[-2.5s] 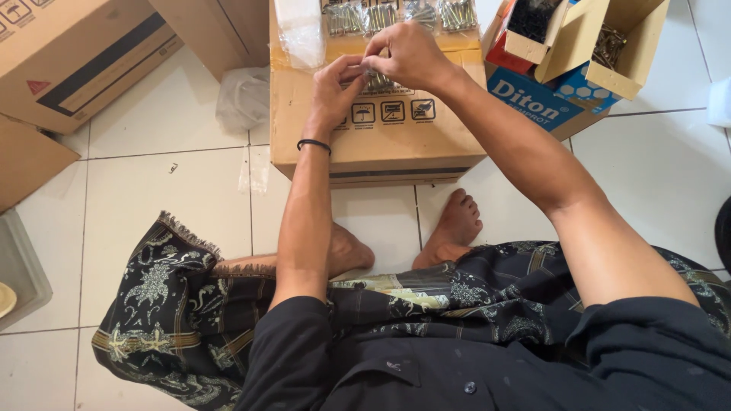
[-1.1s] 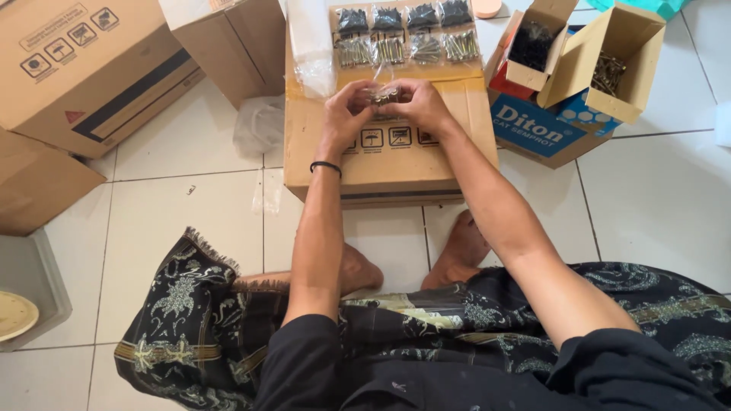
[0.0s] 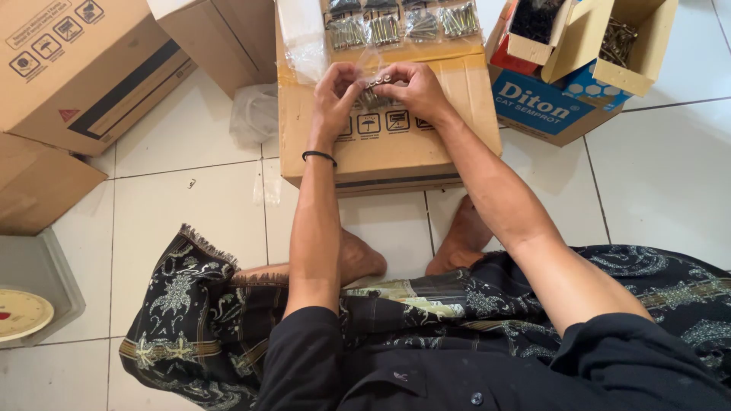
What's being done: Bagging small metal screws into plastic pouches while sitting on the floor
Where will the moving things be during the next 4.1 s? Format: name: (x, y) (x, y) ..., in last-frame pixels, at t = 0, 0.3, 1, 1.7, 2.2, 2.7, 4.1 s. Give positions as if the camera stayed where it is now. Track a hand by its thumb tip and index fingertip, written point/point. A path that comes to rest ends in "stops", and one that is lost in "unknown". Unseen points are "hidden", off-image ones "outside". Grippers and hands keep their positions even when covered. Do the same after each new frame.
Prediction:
left hand: (364, 81)/(361, 74) (369, 85)/(361, 77) (375, 87)/(371, 72) (369, 98)/(371, 76) (371, 96)/(371, 84) (367, 91)/(364, 75) (362, 75)/(361, 74)
right hand: (374, 89)/(376, 83) (374, 87)/(375, 83) (372, 96)/(372, 84) (373, 96)/(374, 86) (367, 99)/(372, 92) (372, 96)/(373, 85) (379, 74)/(380, 71)

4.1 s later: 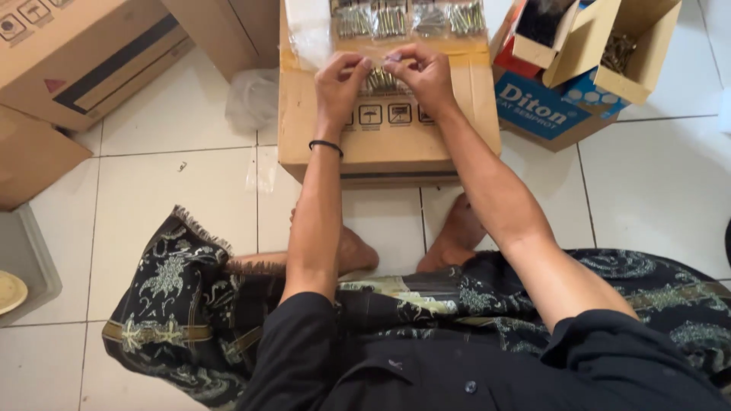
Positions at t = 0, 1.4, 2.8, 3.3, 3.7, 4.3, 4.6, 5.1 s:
clear pouch filled with brass screws: (380, 78) (377, 70) (374, 70) (374, 71) (370, 78) (375, 70) (375, 68) (381, 51)
left hand: (368, 62)/(367, 60) (363, 54)/(360, 45) (366, 62)/(347, 49) (360, 62)/(347, 31) (357, 60)/(341, 41) (374, 85)/(367, 64) (375, 77)/(365, 71) (376, 66)/(369, 65)
right hand: (386, 61)/(387, 58) (394, 50)/(399, 51) (382, 62)/(381, 54) (381, 79)/(380, 64) (381, 82)/(377, 67) (379, 78)/(382, 68) (377, 78)/(381, 70) (382, 66)/(385, 52)

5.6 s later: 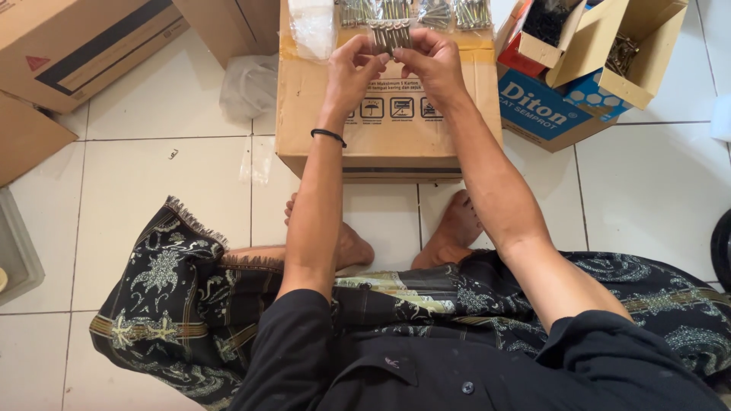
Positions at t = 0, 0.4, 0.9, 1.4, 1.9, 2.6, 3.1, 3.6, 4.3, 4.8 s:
clear pouch filled with brass screws: (392, 38) (396, 38) (456, 43) (466, 56) (470, 56) (476, 57) stops
empty clear plastic pouch: hidden hidden hidden hidden hidden hidden hidden hidden (241, 89) (261, 67)
left hand: (387, 56)/(383, 50) (390, 50)/(378, 33) (372, 55)/(366, 43) (371, 58)/(368, 47) (369, 60)/(369, 47) (367, 53)/(366, 47) (323, 64)/(325, 71) (246, 90)/(257, 94) (251, 111)/(261, 109) (258, 85)/(261, 86)
right hand: (393, 53)/(396, 39) (395, 50)/(398, 41) (458, 41)/(459, 42) (474, 24)/(493, 26) (435, 51)/(485, 19) (360, 108)/(368, 63) (352, 103)/(366, 69) stops

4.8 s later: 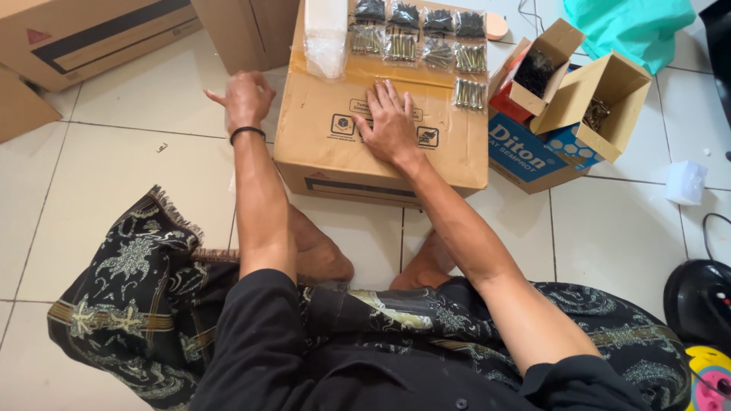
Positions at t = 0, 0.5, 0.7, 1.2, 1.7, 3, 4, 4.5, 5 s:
empty clear plastic pouch: (273, 71) (326, 34) (398, 62) (390, 33) (402, 40) (423, 66) (405, 30) (413, 13) (427, 25)
left hand: (265, 89)/(267, 90) outside (392, 31)/(392, 35) (346, 0)/(348, 6) (374, 8)/(349, 9) (399, 103)/(404, 63) (380, 0)/(370, 26) (422, 17)/(426, 15) (416, 39)/(416, 70)
right hand: (351, 113)/(365, 87) (376, 76)/(380, 59) (400, 53)/(391, 39) (445, 28)/(432, 33) (427, 33)/(436, 53) (420, 69)/(421, 59) (432, 35)/(436, 24) (440, 27)/(445, 25) (449, 28)/(447, 43)

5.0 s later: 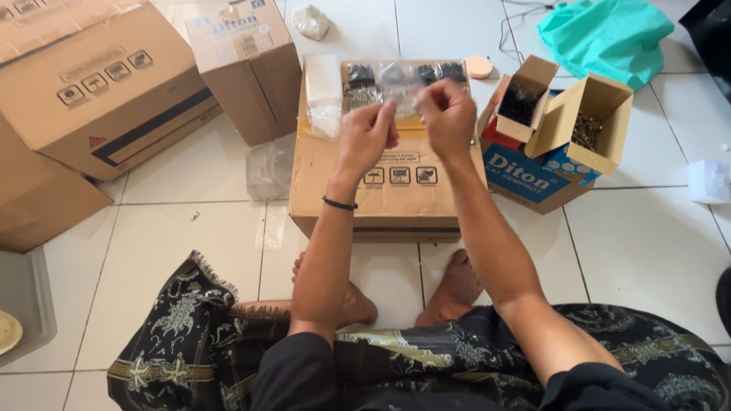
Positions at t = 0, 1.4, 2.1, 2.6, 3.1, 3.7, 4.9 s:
empty clear plastic pouch: (401, 89) (411, 106) (387, 142) (376, 139) (378, 140) (379, 138) (398, 118)
left hand: (393, 102)/(397, 127) (421, 143)/(413, 87) (400, 147)/(395, 126) (389, 146)/(384, 124) (390, 150)/(387, 127) (392, 150)/(389, 127) (398, 143)/(398, 97)
right hand: (421, 87)/(422, 100) (411, 115)/(418, 104) (548, 114)/(550, 109) (566, 122)/(568, 110) (577, 124)/(576, 124) (590, 113)/(585, 121) (402, 110)/(398, 108)

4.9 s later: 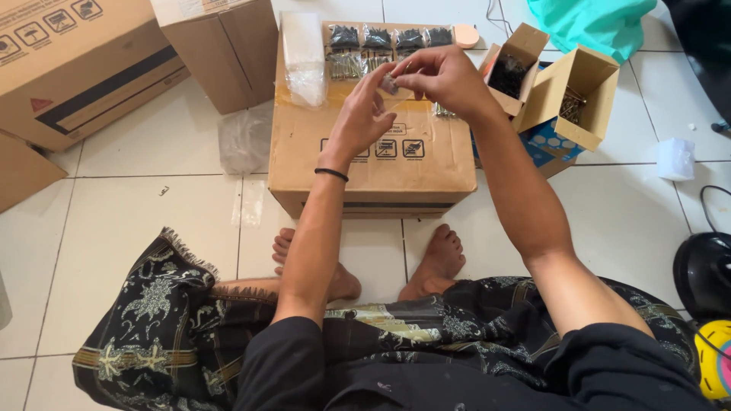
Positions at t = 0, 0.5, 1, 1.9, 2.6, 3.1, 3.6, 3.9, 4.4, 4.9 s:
empty clear plastic pouch: (391, 87) (408, 75) (408, 73) (407, 69) (417, 67) (418, 61) (419, 66) (418, 66) (417, 80) (418, 82)
single metal screw: (389, 85) hidden hidden (397, 112) (402, 123) (408, 122) (409, 121) (417, 128) (417, 139) (413, 133)
left hand: (389, 115)/(391, 63) (402, 116)/(404, 62) (416, 123)/(403, 48) (416, 118)/(402, 79) (405, 108)/(401, 107) (394, 119)/(393, 124) (396, 122)/(387, 127) (407, 127)/(401, 130) (409, 139)/(399, 142) (402, 135)/(395, 139)
right hand: (396, 78)/(392, 76) (391, 102)/(388, 109) (402, 101)/(400, 106) (412, 88)/(408, 86) (436, 80)/(438, 76) (436, 73)/(439, 72) (435, 73)/(439, 73) (433, 74)/(437, 73) (426, 79)/(432, 79) (431, 78)/(433, 77)

